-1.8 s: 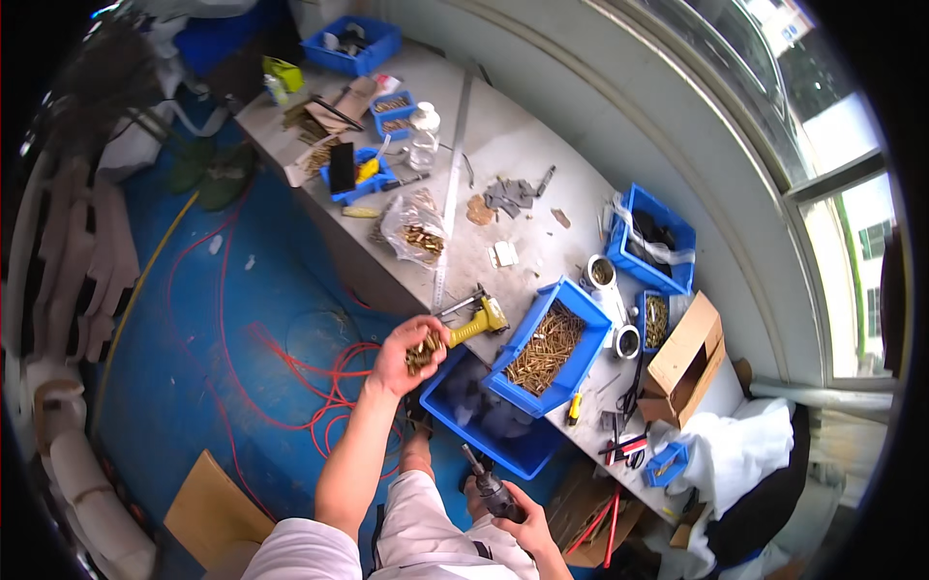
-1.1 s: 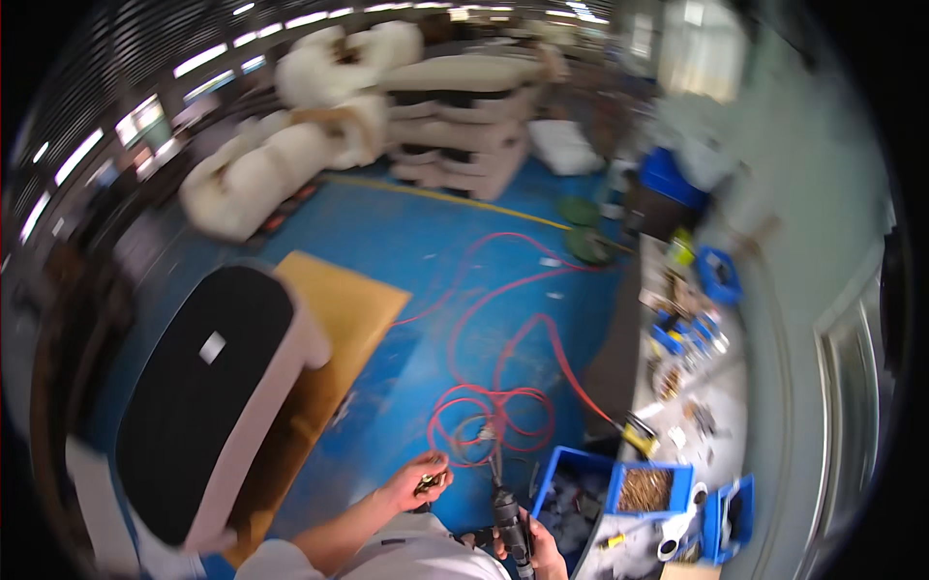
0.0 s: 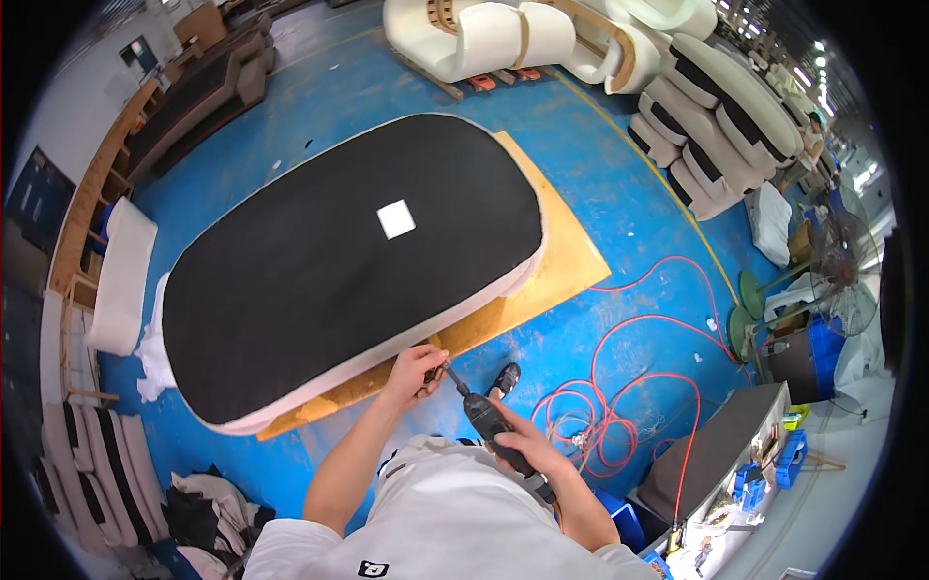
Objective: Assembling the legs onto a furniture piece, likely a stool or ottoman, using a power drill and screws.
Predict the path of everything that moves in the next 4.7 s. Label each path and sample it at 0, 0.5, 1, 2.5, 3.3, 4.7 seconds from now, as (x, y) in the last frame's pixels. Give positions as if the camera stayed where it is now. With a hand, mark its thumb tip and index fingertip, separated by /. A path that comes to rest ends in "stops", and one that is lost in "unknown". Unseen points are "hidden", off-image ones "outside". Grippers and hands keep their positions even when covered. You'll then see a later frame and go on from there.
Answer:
black pneumatic drill: (491, 423) (557, 313) (550, 306) (523, 285) (516, 294) (504, 290)
handful of brass insert nuts: (430, 378) (466, 295) hidden hidden hidden hidden
brass insert nut: hidden (530, 268) (529, 262) (502, 252) (495, 262) (479, 266)
left hand: (443, 352)/(446, 363) (470, 274)/(478, 282) (466, 281)/(479, 267) (467, 287)/(484, 273) (463, 270)/(478, 252) (463, 291)/(476, 277)
right hand: (496, 440)/(486, 403) (558, 325)/(559, 301) (547, 306)/(553, 295) (514, 283)/(524, 274) (507, 295)/(520, 283) (496, 296)/(505, 278)

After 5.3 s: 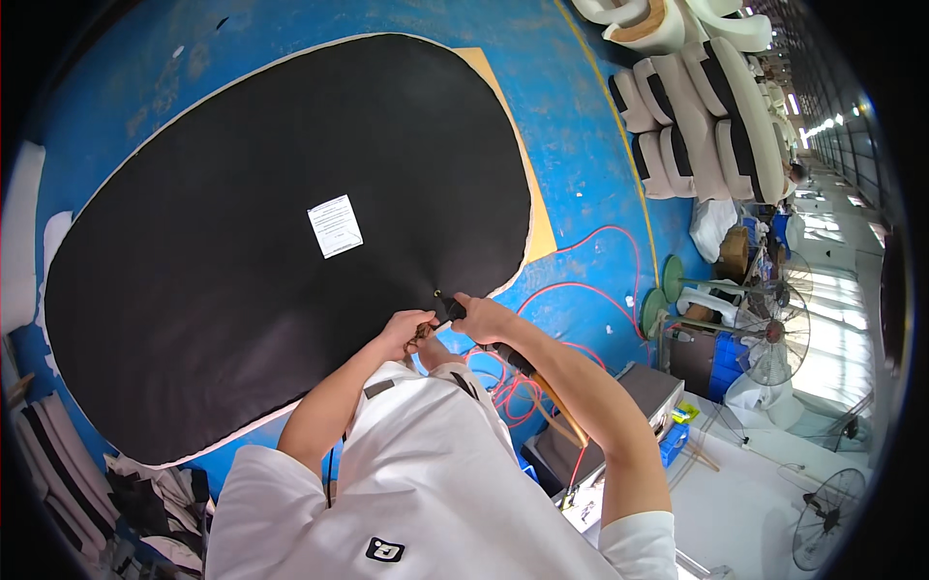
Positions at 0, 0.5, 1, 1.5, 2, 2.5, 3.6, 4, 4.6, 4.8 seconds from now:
black pneumatic drill: (462, 313) (467, 313) (494, 366) (500, 373) (512, 377) (525, 382) (530, 377) (516, 380) (498, 378) (511, 373)
handful of brass insert nuts: (422, 332) (443, 318) (427, 318) (451, 327) (461, 334) (472, 339) (465, 340) (468, 343) (457, 339) hidden
orange air hose: (566, 416) (579, 437) (558, 476) hidden hidden hidden hidden hidden hidden hidden
left hand: (432, 313)/(433, 326) (444, 293)/(447, 305) (432, 294)/(439, 306) (461, 293)/(469, 308) (471, 300)/(480, 309) (483, 310)/(493, 315) (466, 305)/(474, 319) (472, 309)/(480, 320) (467, 315)/(469, 325) (466, 316)/(473, 310)
right hand: (456, 327)/(459, 299) (453, 325)/(463, 307) (493, 380)/(496, 339) (498, 393)/(499, 351) (509, 399)/(510, 356) (524, 401)/(524, 359) (535, 401)/(526, 358) (514, 402)/(516, 359) (497, 392)/(498, 354) (522, 385)/(509, 352)

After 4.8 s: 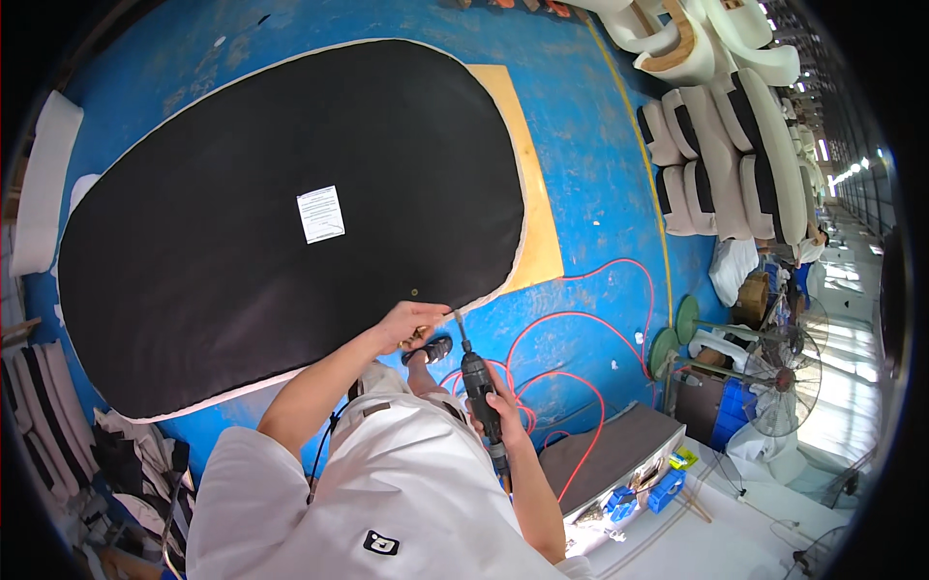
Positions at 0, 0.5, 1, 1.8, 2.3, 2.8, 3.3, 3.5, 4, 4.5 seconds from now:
black pneumatic drill: (479, 384) (481, 349) (482, 338) (465, 304) (463, 300) (475, 334) (471, 382) (475, 388) (476, 399) (479, 384)
handful of brass insert nuts: hidden hidden hidden hidden (454, 316) (441, 324) (415, 325) (427, 333) hidden hidden
orange air hose: hidden (521, 491) (536, 480) (564, 458) (556, 455) (543, 476) (507, 502) (511, 500) (518, 498) (524, 495)
brass insert nut: (457, 315) (454, 294) (451, 289) (444, 285) stops
left hand: (441, 320)/(452, 317) (416, 317)/(432, 290) (422, 313)/(440, 285) (448, 305)/(452, 308) (450, 286)/(458, 294) (447, 296)/(452, 308) (426, 300)/(435, 308) (438, 309)/(448, 314) (449, 329)/(449, 336) (402, 338)/(417, 308)
right hand: (487, 398)/(482, 364) (471, 360)/(483, 330) (473, 351)/(485, 316) (461, 315)/(468, 298) (444, 307)/(458, 296) (465, 354)/(481, 317) (463, 404)/(478, 360) (471, 411)/(485, 365) (473, 425)/(482, 380) (471, 401)/(481, 362)

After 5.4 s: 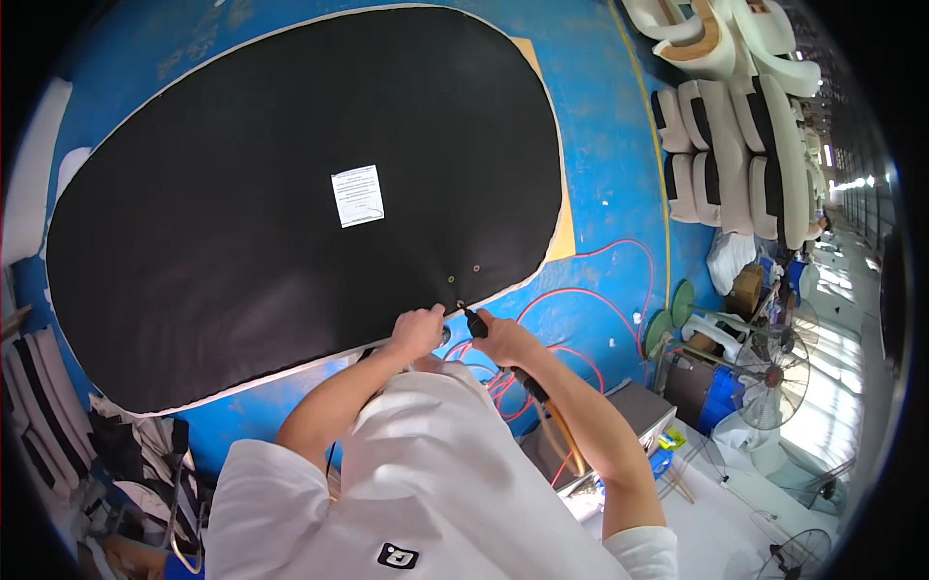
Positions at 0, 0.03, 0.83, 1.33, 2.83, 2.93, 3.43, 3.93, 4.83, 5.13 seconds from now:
black pneumatic drill: (483, 331) (484, 328) (487, 332) (501, 373) (508, 392) (506, 388) (520, 356) (508, 333) (502, 313) (517, 357)
orange air hose: (572, 452) (571, 450) (572, 466) hidden hidden hidden (554, 475) (564, 468) (583, 455) (564, 473)
brass insert nut: hidden hidden hidden hidden hidden (475, 343) (500, 298) (484, 291) stops
left hand: (439, 324)/(445, 308) (441, 323)/(443, 315) (467, 303)/(471, 314) (465, 293)/(469, 310) (474, 339)/(467, 347) (480, 336)/(477, 345) (457, 315)/(472, 284) (460, 321)/(472, 293) (484, 287)/(493, 301) (478, 304)/(486, 316)
right hand: (476, 341)/(482, 315) (475, 341)/(481, 316) (474, 347)/(485, 321) (495, 396)/(506, 353) (507, 412)/(504, 370) (505, 407)/(506, 368) (513, 368)/(525, 333) (501, 351)/(509, 312) (493, 333)/(502, 297) (509, 380)/(519, 338)

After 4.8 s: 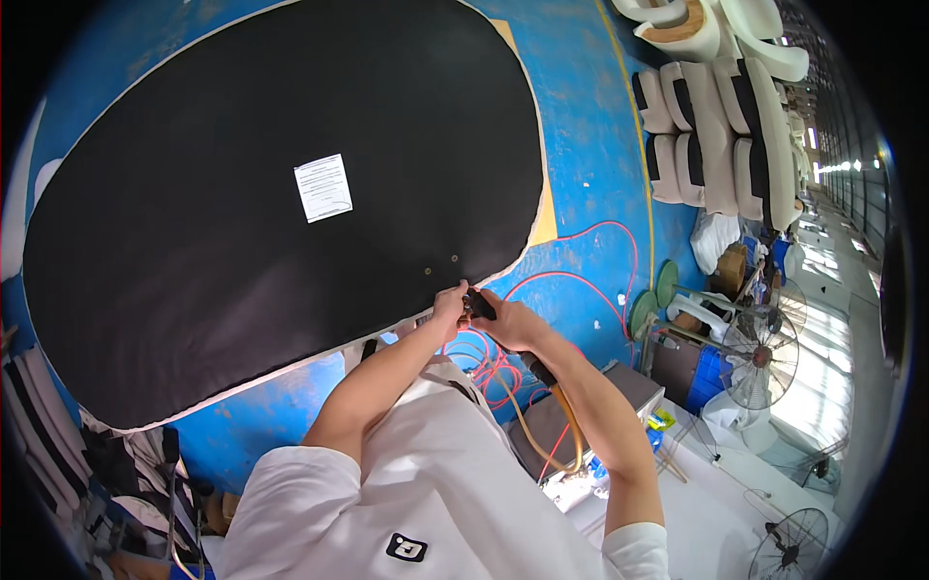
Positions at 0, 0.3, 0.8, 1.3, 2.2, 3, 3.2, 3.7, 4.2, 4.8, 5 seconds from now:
black pneumatic drill: (485, 309) (502, 354) (475, 360) (476, 315) (478, 225) (490, 136) (483, 130) (472, 64) (461, 27) (460, 4) (462, 6)
handful of brass insert nuts: hidden (446, 328) (405, 292) (394, 275) hidden hidden hidden hidden hidden (437, 55) (430, 53)
orange air hose: (573, 452) (555, 471) (521, 479) (564, 427) hidden (579, 285) (575, 291) (598, 245) (640, 188) (644, 117) (648, 129)
brass insert nut: hidden hidden hidden hidden hidden (438, 73) (434, 67) (417, 26) (414, 25) hidden hidden
left hand: (466, 281)/(475, 295) (459, 300)/(469, 312) (424, 259)/(428, 272) (405, 240)/(411, 240) (430, 166)/(423, 175) (369, 75)/(392, 46) (383, 59)/(402, 36) (375, 63)/(400, 38) (390, 71)/(398, 52) (414, 36)/(424, 40) (412, 34)/(422, 41)
right hand: (477, 331)/(484, 292) (495, 379)/(503, 335) (469, 385)/(481, 332) (477, 338)/(472, 280) (478, 249)/(473, 197) (491, 150)/(489, 115) (486, 147)/(488, 108) (466, 74)/(469, 46) (443, 37)/(438, 21) (421, 9)/(430, 19) (427, 12)/(434, 20)

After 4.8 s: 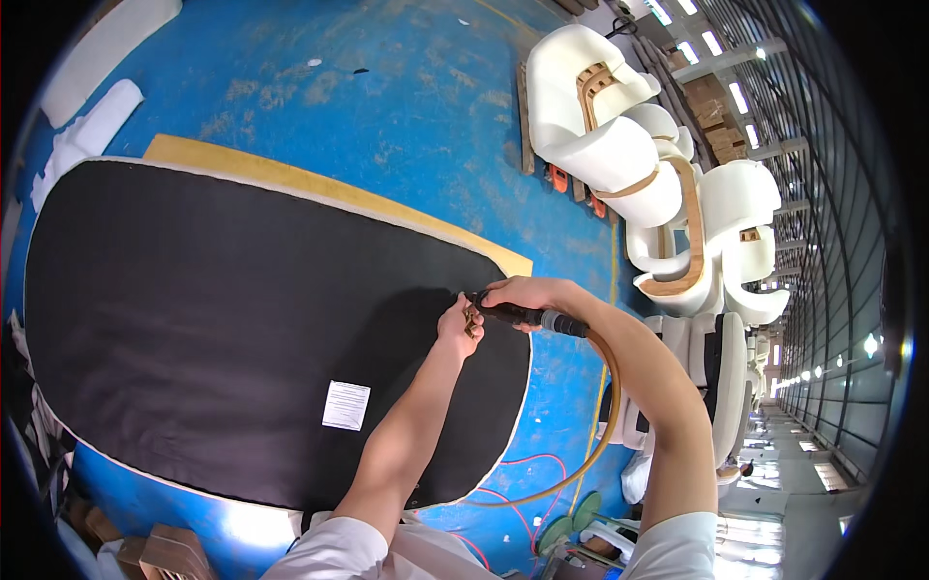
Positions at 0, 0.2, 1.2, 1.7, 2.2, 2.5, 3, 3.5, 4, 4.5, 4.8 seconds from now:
black pneumatic drill: (514, 312) (514, 311) (480, 455) (481, 460) (517, 425) (513, 411) (518, 380) (527, 344) (528, 329) (533, 319) (516, 333)
handful of brass insert nuts: (472, 322) (467, 317) (440, 394) hidden hidden hidden hidden hidden hidden hidden (491, 341)
orange air hose: (598, 452) (597, 459) (508, 573) (515, 573) (511, 550) (520, 542) (541, 522) (577, 490) (602, 476) (615, 454) (613, 486)
brass insert nut: hidden hidden hidden hidden (508, 355) (495, 340) (493, 321) (492, 298) (492, 302) (489, 303) (481, 299)
left hand: (462, 293)/(468, 304) (461, 291)/(466, 304) (455, 359)/(462, 370) (462, 384)/(457, 394) (456, 323)/(464, 299) (403, 314)/(425, 289) (455, 315)/(475, 296) (465, 316)/(478, 296) (463, 321)/(475, 305) (487, 316)/(493, 313) (490, 307)/(501, 317)
right hand: (485, 305)/(486, 309) (488, 309)/(487, 306) (478, 470)/(485, 429) (486, 471)/(480, 434) (511, 440)/(523, 403) (510, 428)/(522, 389) (511, 397)/(521, 362) (519, 360)/(527, 322) (517, 340)/(520, 306) (518, 320)/(511, 303) (517, 353)/(517, 320)

